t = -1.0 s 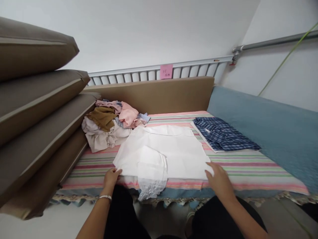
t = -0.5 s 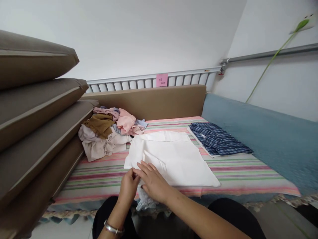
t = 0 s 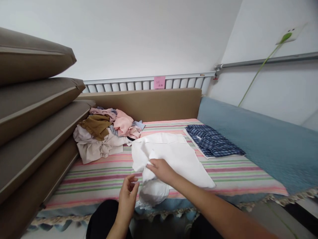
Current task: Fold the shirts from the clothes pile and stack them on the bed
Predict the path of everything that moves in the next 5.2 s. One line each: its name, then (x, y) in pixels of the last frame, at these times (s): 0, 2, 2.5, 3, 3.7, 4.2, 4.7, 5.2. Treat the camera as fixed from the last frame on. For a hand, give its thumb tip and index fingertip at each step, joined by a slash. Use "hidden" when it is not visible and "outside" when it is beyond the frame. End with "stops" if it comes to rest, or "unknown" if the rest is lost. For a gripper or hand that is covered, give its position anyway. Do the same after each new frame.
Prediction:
white long-sleeved shirt: (169, 158) (162, 146) (147, 156) (151, 158) (154, 158) (156, 158) (155, 158) (151, 156)
left hand: (138, 181)/(135, 175) (160, 160)/(163, 159) (122, 181)/(122, 187) (135, 193)/(134, 196) (154, 215)/(151, 211) (146, 195)/(149, 196) (138, 193)/(139, 191) (132, 198)/(133, 195)

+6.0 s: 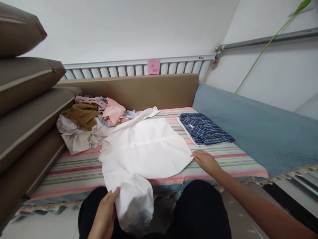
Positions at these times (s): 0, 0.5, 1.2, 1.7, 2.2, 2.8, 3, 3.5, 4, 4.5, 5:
white long-sleeved shirt: (145, 150) (146, 141) (142, 143) (143, 144) (142, 144) (137, 144) (135, 143) (138, 142) (136, 143) (138, 142) (141, 141)
left hand: (122, 188)/(122, 188) (127, 140)/(125, 143) (109, 168)/(108, 166) (108, 169)/(107, 170) (107, 171)/(107, 168) (108, 171)/(106, 169) (108, 170)/(106, 168) (108, 169)/(106, 169) (108, 169)/(106, 168) (108, 167)/(106, 169) (118, 162)/(117, 157)
right hand: (194, 156)/(190, 156) (179, 139)/(179, 138) (176, 156)/(175, 150) (149, 184)/(146, 182) (140, 198)/(141, 197) (165, 135)/(164, 131) (159, 131)/(157, 122) (173, 118)/(170, 120) unknown

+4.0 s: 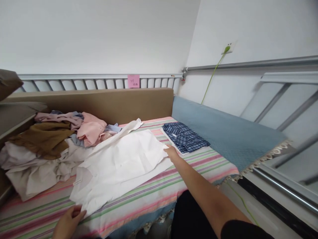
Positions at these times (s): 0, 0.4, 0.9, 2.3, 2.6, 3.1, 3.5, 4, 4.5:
white long-sleeved shirt: (122, 163) (124, 162) (127, 161) (125, 162) (132, 169) (128, 173) (130, 170) (135, 172) (129, 170)
left hand: (85, 208)/(82, 208) (86, 207)/(82, 210) (100, 195)/(98, 188) (89, 210)/(101, 192) (84, 219)/(100, 199) (113, 200)/(115, 186) unknown

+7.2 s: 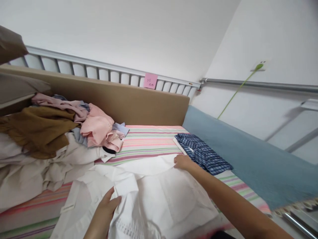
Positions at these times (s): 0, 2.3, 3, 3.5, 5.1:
white long-sleeved shirt: (139, 198) (145, 204) (149, 204) (143, 202) (138, 208)
left hand: (123, 193)/(119, 184) (87, 161)/(84, 159) (99, 185)/(101, 175) (91, 191)/(102, 172) (104, 182)/(107, 175)
right hand: (175, 163)/(174, 162) (163, 162)/(163, 155) outside unknown

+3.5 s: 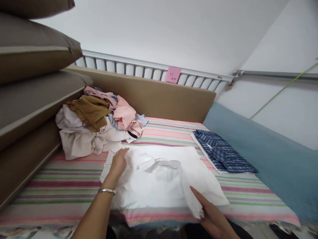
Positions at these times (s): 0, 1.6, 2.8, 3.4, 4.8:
left hand: (122, 159)/(129, 149) (130, 156)/(131, 152) (131, 152)/(132, 154) (127, 151)/(128, 151) (150, 162)/(151, 158)

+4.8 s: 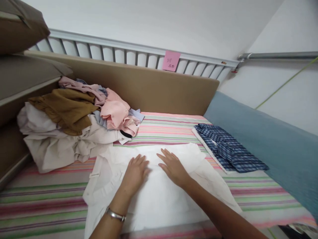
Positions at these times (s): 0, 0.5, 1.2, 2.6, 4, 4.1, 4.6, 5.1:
white long-sleeved shirt: (157, 187) (159, 186) (155, 186) (153, 183) (151, 181) (155, 181) (159, 180) (166, 183)
left hand: (147, 168)/(148, 161) (121, 159)/(127, 151) (111, 157)/(116, 147) (126, 159)/(126, 154) (176, 168)/(171, 155) (188, 166)/(179, 154) (183, 166)/(183, 161) (194, 172)/(186, 160)
right hand: (161, 164)/(157, 156) (141, 157)/(136, 155) (130, 151)/(130, 154) (207, 156)/(207, 154) (215, 159)/(214, 167) (208, 157)/(211, 168) (205, 155)/(204, 163) unknown

